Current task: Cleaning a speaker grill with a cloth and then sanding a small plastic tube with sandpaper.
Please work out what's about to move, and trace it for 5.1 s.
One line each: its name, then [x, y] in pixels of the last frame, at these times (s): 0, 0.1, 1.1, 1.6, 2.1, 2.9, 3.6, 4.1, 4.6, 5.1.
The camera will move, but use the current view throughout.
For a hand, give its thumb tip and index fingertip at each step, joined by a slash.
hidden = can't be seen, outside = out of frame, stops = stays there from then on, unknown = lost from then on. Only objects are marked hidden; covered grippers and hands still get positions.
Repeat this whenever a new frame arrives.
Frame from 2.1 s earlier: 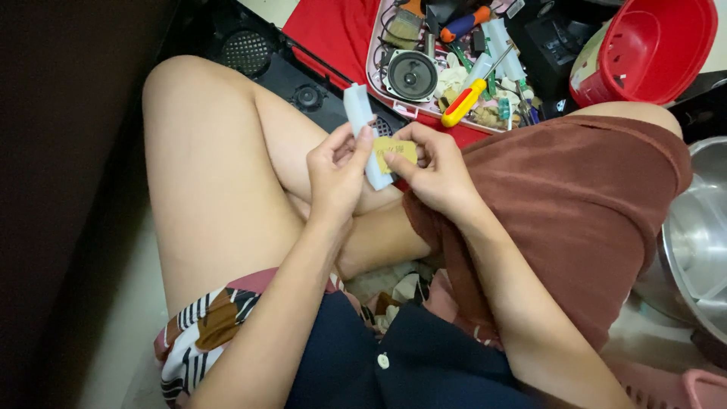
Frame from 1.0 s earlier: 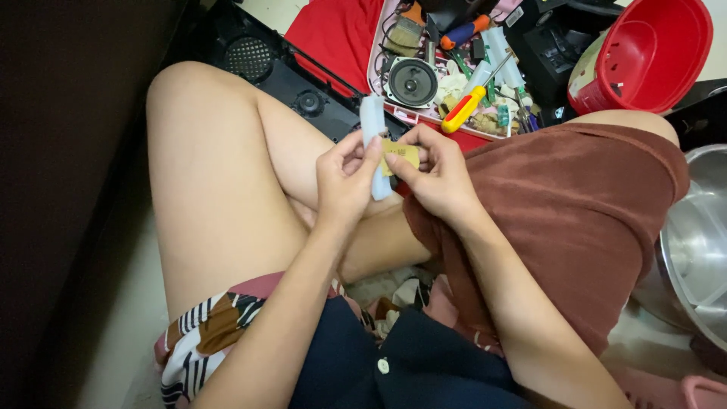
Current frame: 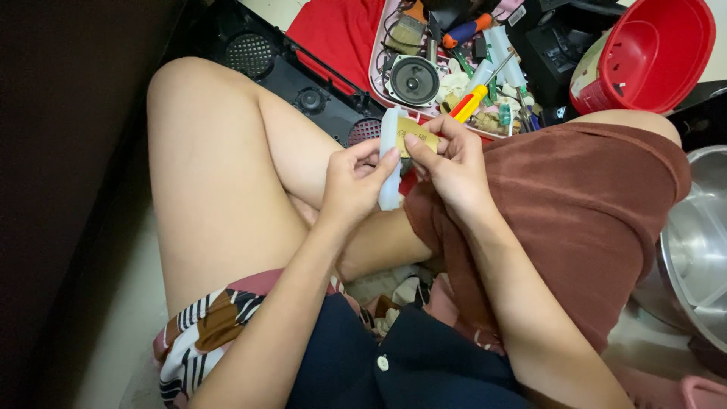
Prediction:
white plastic tube piece: [389, 158] [388, 158] [367, 140] [378, 146] [392, 162] [392, 158] [366, 138] [369, 138] [392, 160] [393, 162]
small yellow sandpaper piece: [417, 137] [415, 137] [399, 167] [402, 159] [423, 138] [422, 136] [397, 163] [399, 166] [414, 147] [423, 138]
left hand: [398, 154]/[393, 144] [397, 153]/[392, 144] [372, 131]/[372, 122] [385, 136]/[384, 128] [402, 154]/[400, 151] [403, 150]/[399, 143] [370, 131]/[368, 122] [378, 131]/[368, 119] [400, 149]/[394, 143] [405, 152]/[400, 149]
right hand: [409, 136]/[413, 136] [409, 137]/[413, 137] [389, 169]/[394, 162] [393, 160]/[398, 152] [417, 135]/[422, 136] [413, 135]/[419, 135] [387, 164]/[392, 161] [389, 168]/[394, 160] [402, 149]/[411, 144] [414, 138]/[420, 137]

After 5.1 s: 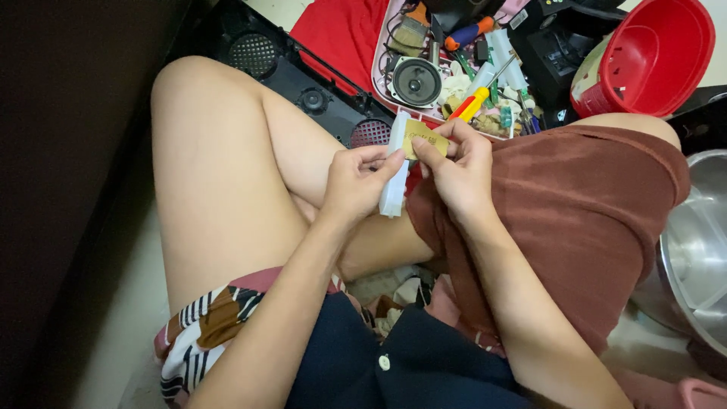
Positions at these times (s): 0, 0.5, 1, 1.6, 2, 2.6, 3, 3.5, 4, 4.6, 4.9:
white plastic tube piece: [395, 164] [375, 153] [397, 172] [389, 188] [354, 139] [349, 132] [348, 129] [348, 131] [348, 129] [347, 131] [346, 118]
small yellow sandpaper piece: [425, 140] [426, 128] [419, 136] [405, 156] [395, 132] [384, 130] [382, 122] [372, 133] [374, 132] [374, 129] [380, 131]
left hand: [407, 154]/[401, 151] [368, 137]/[375, 143] [386, 146]/[404, 177] [376, 153]/[396, 182] [334, 150]/[337, 147] [329, 129]/[317, 119] [326, 128]/[320, 117] [333, 139]/[330, 125] [331, 137]/[326, 124] [335, 140]/[327, 125] [339, 130]/[310, 84]
right hand: [416, 140]/[422, 139] [420, 127]/[431, 128] [409, 138]/[422, 123] [389, 157]/[397, 145] [386, 129]/[395, 122] [375, 123]/[381, 121] [375, 115]/[381, 117] [366, 130]/[371, 131] [368, 127]/[373, 129] [366, 123]/[370, 133] [374, 121]/[364, 123]

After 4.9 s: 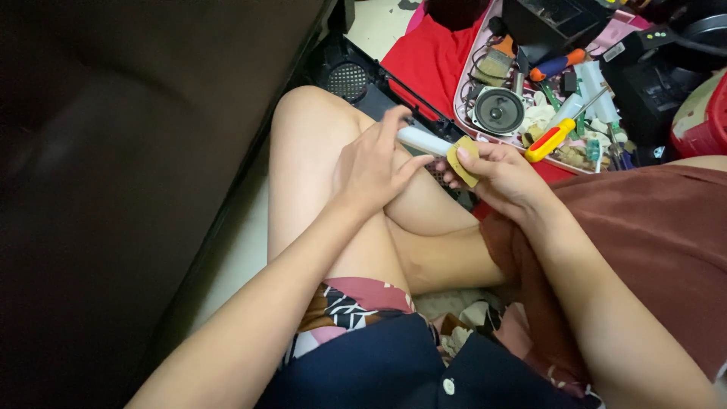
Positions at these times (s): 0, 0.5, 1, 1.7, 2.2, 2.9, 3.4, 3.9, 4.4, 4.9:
white plastic tube piece: [434, 145] [432, 157] [432, 170] [446, 184] [433, 177] [436, 176] [427, 169] [437, 167] [441, 154] [447, 170]
small yellow sandpaper piece: [463, 160] [453, 162] [451, 160] [456, 170] [447, 182] [455, 182] [445, 172] [459, 170] [468, 159] [464, 158]
left hand: [429, 157]/[409, 112] [424, 162]/[414, 160] [424, 176]/[415, 174] [428, 197]/[425, 162] [435, 189]/[430, 162] [436, 180]/[421, 163] [433, 176]/[416, 162] [430, 168]/[411, 154] [427, 157]/[406, 144] [440, 179]/[434, 148]
right hand: [459, 151]/[447, 151] [454, 161]/[460, 169] [448, 158]/[459, 177] [443, 164]/[447, 180] [436, 182]/[450, 188] [441, 177]/[436, 181] [440, 169]/[451, 190] [449, 163]/[449, 175] [465, 144]/[466, 162] [466, 149]/[461, 162]

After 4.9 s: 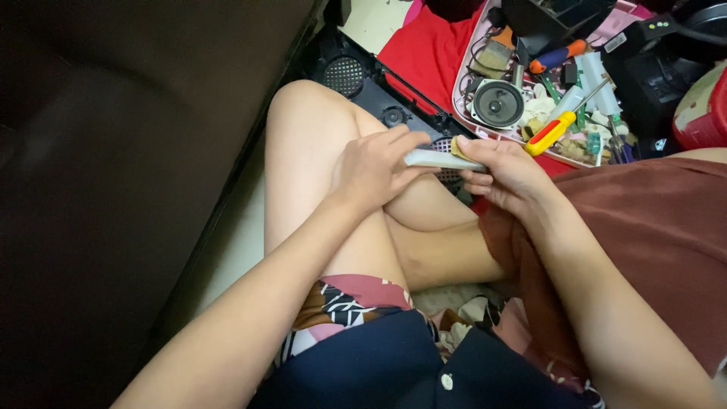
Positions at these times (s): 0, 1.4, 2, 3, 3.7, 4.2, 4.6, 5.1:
white plastic tube piece: [443, 160] [439, 160] [442, 176] [437, 172] [418, 143] [416, 150] [419, 161] [421, 164]
small yellow sandpaper piece: [460, 148] [469, 138] [457, 151] [451, 159] [450, 153] [428, 182] [452, 152] [436, 167]
left hand: [436, 169]/[430, 139] [427, 167]/[406, 168] [431, 177]/[414, 173] [452, 182]/[442, 166] [422, 124]/[422, 138] [416, 128]/[424, 138] [428, 137]/[431, 152] [429, 140]/[430, 156]
right hand: [462, 139]/[458, 152] [474, 128]/[463, 138] [458, 147]/[456, 156] [445, 162]/[442, 171] [446, 154]/[448, 135] [419, 195]/[437, 110] [445, 152]/[465, 115] [424, 176]/[440, 122]

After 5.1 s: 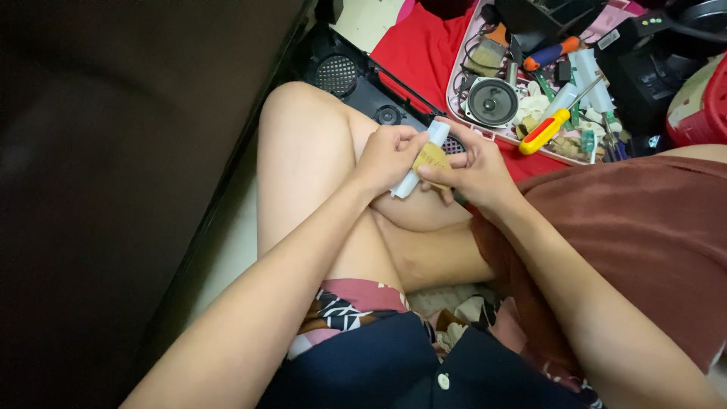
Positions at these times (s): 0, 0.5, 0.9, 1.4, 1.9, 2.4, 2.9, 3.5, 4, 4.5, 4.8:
small yellow sandpaper piece: [432, 164] [451, 143] [466, 143] [451, 142] [454, 143] [451, 142] [465, 137] [441, 150] [467, 126] [464, 123] [456, 133]
left hand: [425, 136]/[426, 152] [427, 143]/[426, 159] [428, 142]/[428, 157] [427, 141]/[428, 156] [429, 143]/[430, 157] [428, 144]/[428, 155] [429, 138]/[427, 154] [420, 127]/[426, 138] [430, 135]/[435, 135] [429, 135]/[434, 133] [428, 138]/[428, 147]
right hand: [420, 172]/[436, 118] [442, 144]/[448, 132] [452, 134]/[455, 136] [438, 144]/[444, 130] [447, 142]/[450, 131] [445, 138]/[447, 136] [459, 130]/[460, 137] [426, 151]/[432, 157] [464, 120]/[456, 136] [459, 123]/[456, 115] [459, 126]/[461, 114]

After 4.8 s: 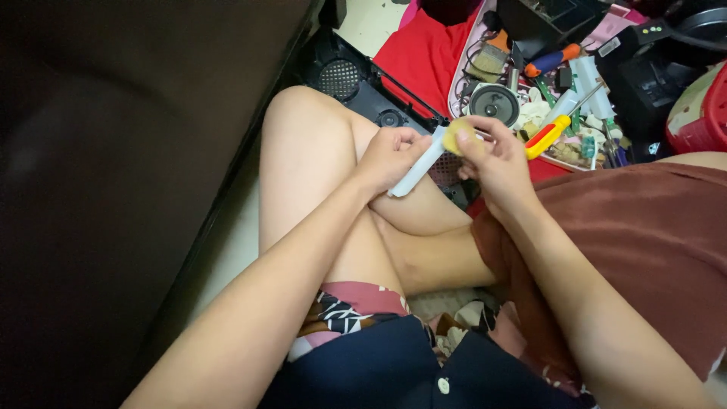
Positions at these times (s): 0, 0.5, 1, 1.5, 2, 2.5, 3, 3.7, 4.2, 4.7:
white plastic tube piece: [419, 165] [423, 162] [425, 171] [425, 170] [422, 166] [420, 163] [421, 168] [423, 158] [450, 202] [457, 176]
small yellow sandpaper piece: [457, 137] [438, 164] [450, 150] [451, 150] [430, 177] [426, 184] [449, 139] [428, 187] [485, 149] [482, 148]
left hand: [429, 141]/[429, 150] [428, 143]/[427, 152] [423, 148]/[429, 154] [422, 152]/[429, 154] [417, 150]/[419, 153] [414, 149]/[416, 152] [418, 148]/[421, 153] [415, 143]/[418, 146] [446, 178]/[450, 181] [465, 174]/[460, 194]
right hand: [460, 131]/[462, 119] [431, 166]/[444, 123] [441, 148]/[450, 137] [440, 150]/[447, 141] [422, 189]/[443, 128] [417, 195]/[447, 133] [440, 138]/[465, 114] [417, 199]/[431, 168] [469, 152]/[484, 128] [479, 142]/[476, 136]

